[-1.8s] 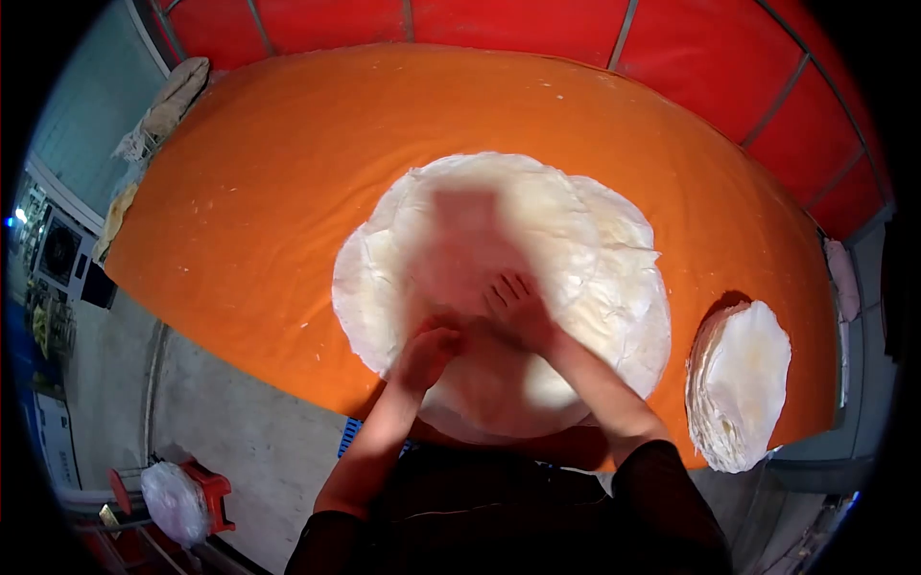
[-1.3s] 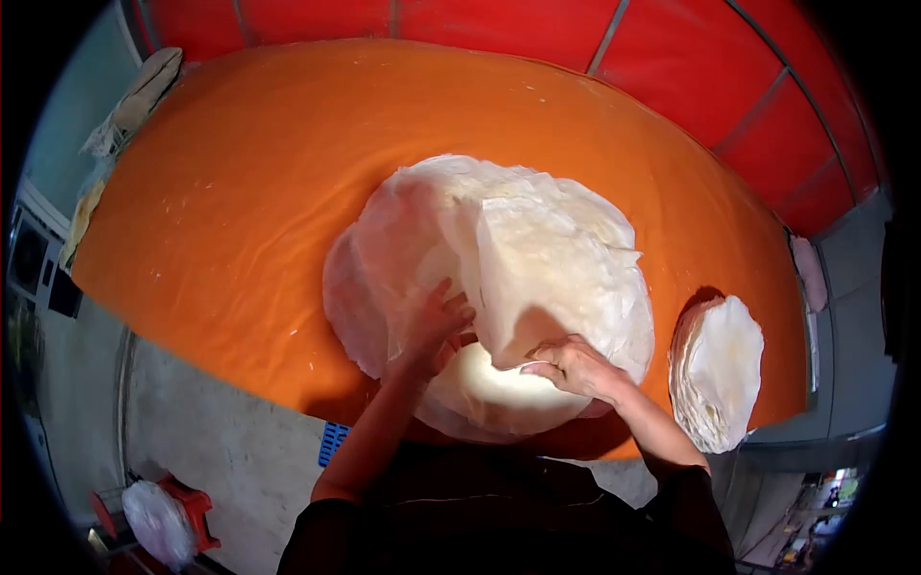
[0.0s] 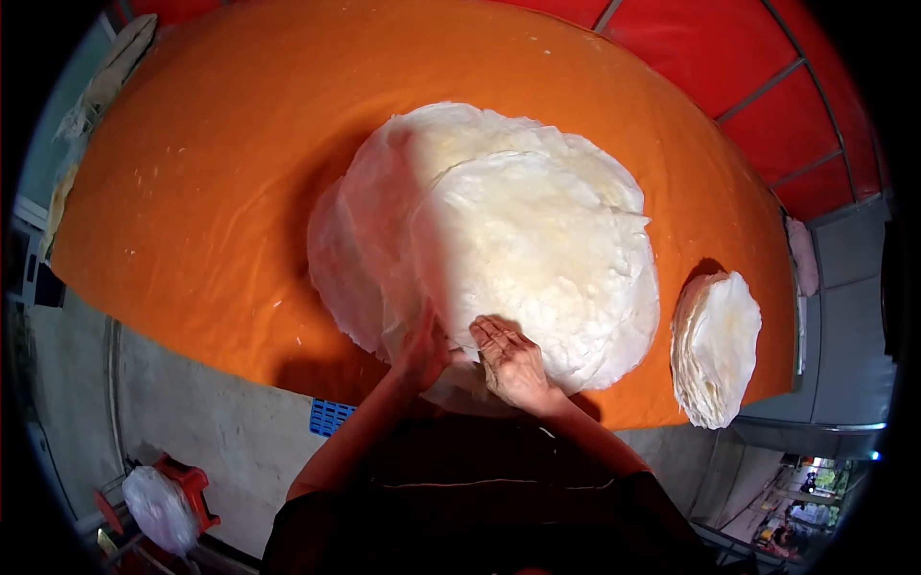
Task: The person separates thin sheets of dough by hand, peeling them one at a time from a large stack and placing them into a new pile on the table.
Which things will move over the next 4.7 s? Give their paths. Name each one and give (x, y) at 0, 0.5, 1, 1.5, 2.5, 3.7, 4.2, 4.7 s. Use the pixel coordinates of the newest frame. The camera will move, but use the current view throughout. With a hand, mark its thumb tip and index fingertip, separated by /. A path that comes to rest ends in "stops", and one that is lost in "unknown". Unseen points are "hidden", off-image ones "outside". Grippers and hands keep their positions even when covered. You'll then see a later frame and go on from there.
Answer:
bunch of thin round dough sheets: (527, 266) (527, 245) (511, 266) (513, 287) (528, 289) (467, 166) (451, 163) (449, 186)
left hand: (429, 298)/(459, 298) (416, 334)/(401, 325) (432, 363)/(423, 350) (453, 393)/(448, 362) (462, 372)/(429, 311) (387, 275)/(389, 250) (361, 252)/(352, 239) (369, 212)/(372, 214)
right hand: (487, 351)/(479, 326) (528, 335)/(511, 303) (509, 361)/(500, 352) (495, 373)/(492, 351) (489, 383)/(476, 342) (439, 201)/(432, 201) (449, 182)/(437, 159) (416, 258)/(411, 222)

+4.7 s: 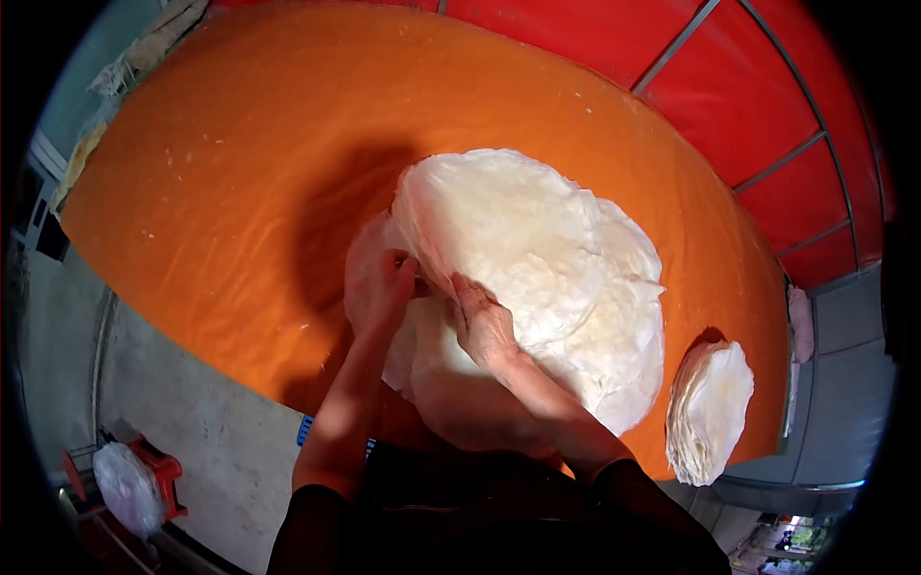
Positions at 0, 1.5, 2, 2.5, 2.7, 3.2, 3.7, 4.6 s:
bunch of thin round dough sheets: (499, 244) (615, 280) (624, 261) (595, 235) (673, 162) (602, 243) (608, 255) (560, 330)
left hand: (419, 257)/(419, 257) (549, 348)/(556, 327) (482, 344)/(464, 308) (497, 332)/(483, 309) (546, 329)/(543, 309) (529, 305)/(528, 297) (561, 309)/(563, 288) (462, 334)/(452, 314)
right hand: (457, 308)/(459, 274) (579, 339)/(583, 314) (639, 292)/(638, 276) (632, 240)/(620, 221) (741, 163)/(726, 147) (617, 279)/(604, 267) (580, 318)/(588, 267) (635, 336)/(637, 332)

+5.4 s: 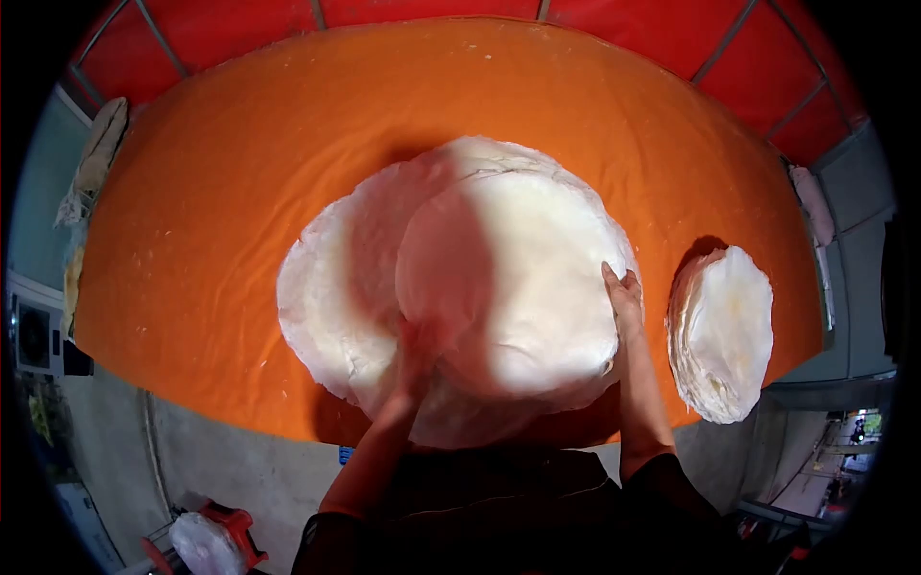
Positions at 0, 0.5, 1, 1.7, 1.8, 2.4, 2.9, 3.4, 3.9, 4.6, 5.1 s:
bunch of thin round dough sheets: (509, 283) (527, 291) (529, 291) (762, 335) (788, 336) (749, 351) (741, 342) (741, 337) (732, 332) stops
left hand: (431, 343)/(425, 316) (451, 308)/(438, 290) (444, 301)/(423, 271) (688, 297)/(696, 246) (739, 305)/(749, 264) (724, 328)/(710, 307) (713, 308)/(699, 284) (711, 274)/(689, 266) (637, 306)/(626, 286) (398, 384)/(390, 369) (393, 375)/(389, 343)
right hand: (608, 271)/(613, 268) (617, 296)/(625, 286) (617, 319)/(615, 304) (782, 332)/(789, 315) (811, 335)/(817, 321) (767, 357)/(763, 348) (762, 364)/(765, 355) (726, 393)/(732, 365) (771, 368)/(771, 351) (412, 362)/(404, 335) (394, 350)/(397, 319)

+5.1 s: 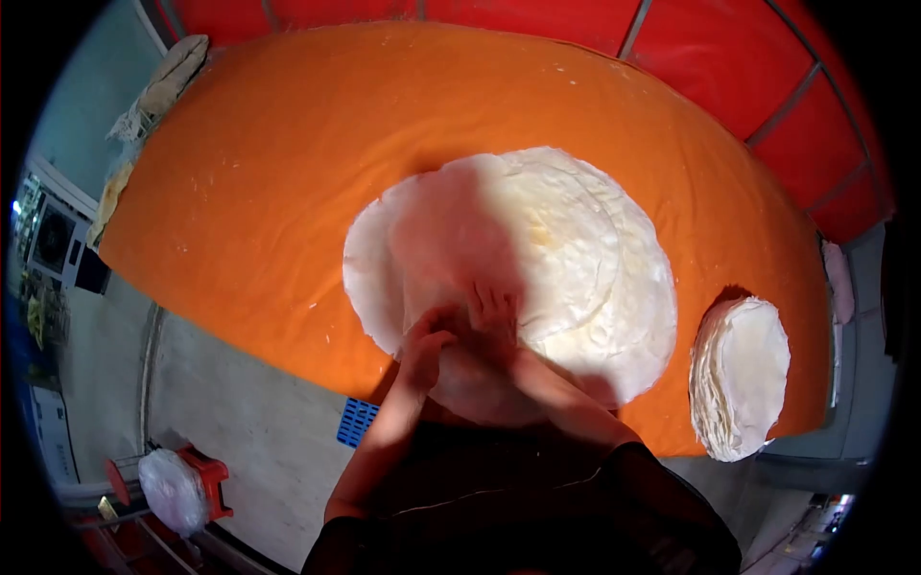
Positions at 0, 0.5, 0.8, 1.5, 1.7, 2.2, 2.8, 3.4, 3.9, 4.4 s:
bunch of thin round dough sheets: (507, 252) (504, 243) (507, 240) (528, 185) (552, 111) (527, 238) (525, 242) (526, 245) (524, 210) (518, 261)
left hand: (450, 338)/(452, 308) (421, 303)/(407, 291) (426, 263)/(420, 279) (415, 259)/(419, 265) (449, 288)/(449, 287) (452, 298)/(448, 289) (453, 310)/(452, 286) (462, 326)/(470, 295) (446, 318)/(447, 297) (412, 336)/(407, 333)
right hand: (458, 314)/(469, 284) (464, 332)/(470, 297) (458, 338)/(481, 304) (581, 194)/(565, 180) (586, 160)/(559, 121) (488, 304)/(480, 268) (488, 326)/(486, 286) (499, 328)/(491, 294) (568, 215)/(554, 201) (517, 321)/(498, 310)

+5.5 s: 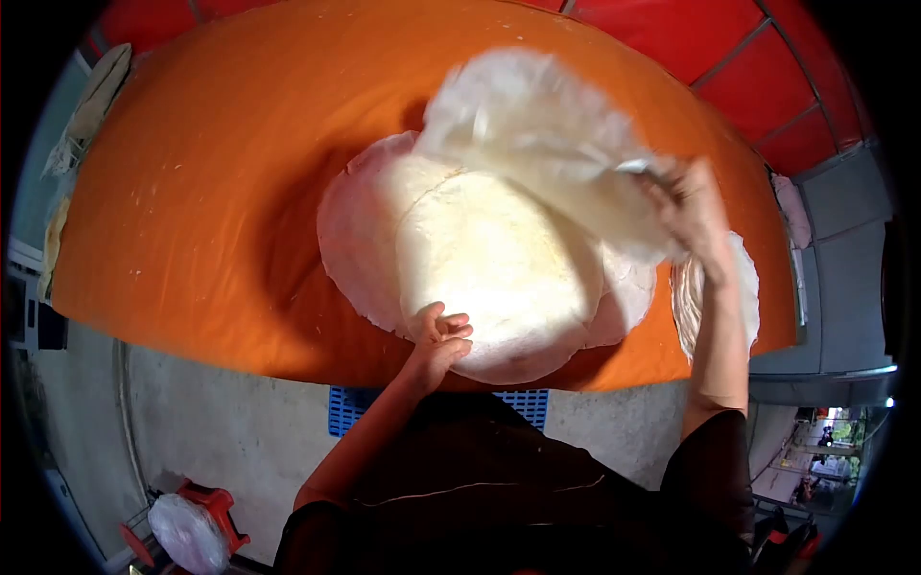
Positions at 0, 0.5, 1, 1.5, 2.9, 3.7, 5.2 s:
bunch of thin round dough sheets: (547, 151) (508, 255) (514, 234) (608, 97) (582, 182) (563, 194) (469, 182)
left hand: (465, 339)/(442, 307) (401, 283)/(413, 290) (413, 282)/(435, 286) (486, 254)/(483, 252) (567, 314)/(574, 282) (524, 272)/(528, 256) (319, 258)/(345, 253)
right hand: (637, 189)/(628, 179) (514, 336)/(488, 303) (549, 294)/(551, 296) (630, 170)/(608, 138) (575, 245)/(568, 227) (539, 272)/(543, 233) (475, 241)/(444, 236)

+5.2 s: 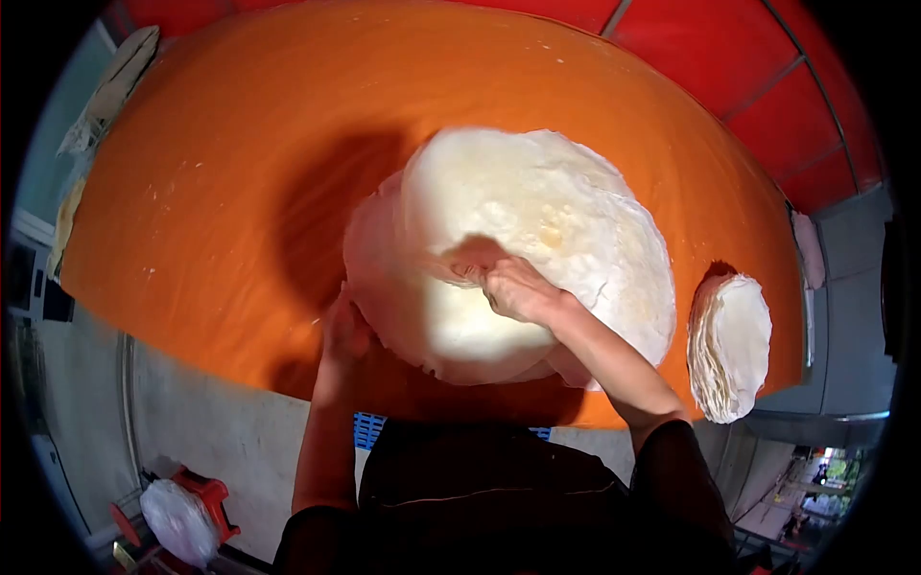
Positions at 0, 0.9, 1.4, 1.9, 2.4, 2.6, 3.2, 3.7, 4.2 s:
bunch of thin round dough sheets: (507, 223) (600, 117) (528, 226) (561, 193) (559, 199) (616, 120) (544, 192) (540, 193) (617, 200)
left hand: (346, 287)/(373, 283) (401, 296)/(401, 288) (457, 276)/(464, 278) (460, 270)/(456, 273) (468, 296)/(461, 284) (459, 285)/(450, 282) (460, 288)/(442, 280) (473, 253)/(471, 253) (513, 241)/(474, 205)
right hand: (507, 286)/(475, 276) (690, 89)/(677, 74) (519, 293)/(499, 264) (604, 224)/(587, 197) (580, 254)/(564, 245) (670, 115)/(673, 115) (558, 237)/(549, 242) (555, 220)/(545, 192) (737, 245)/(727, 233)

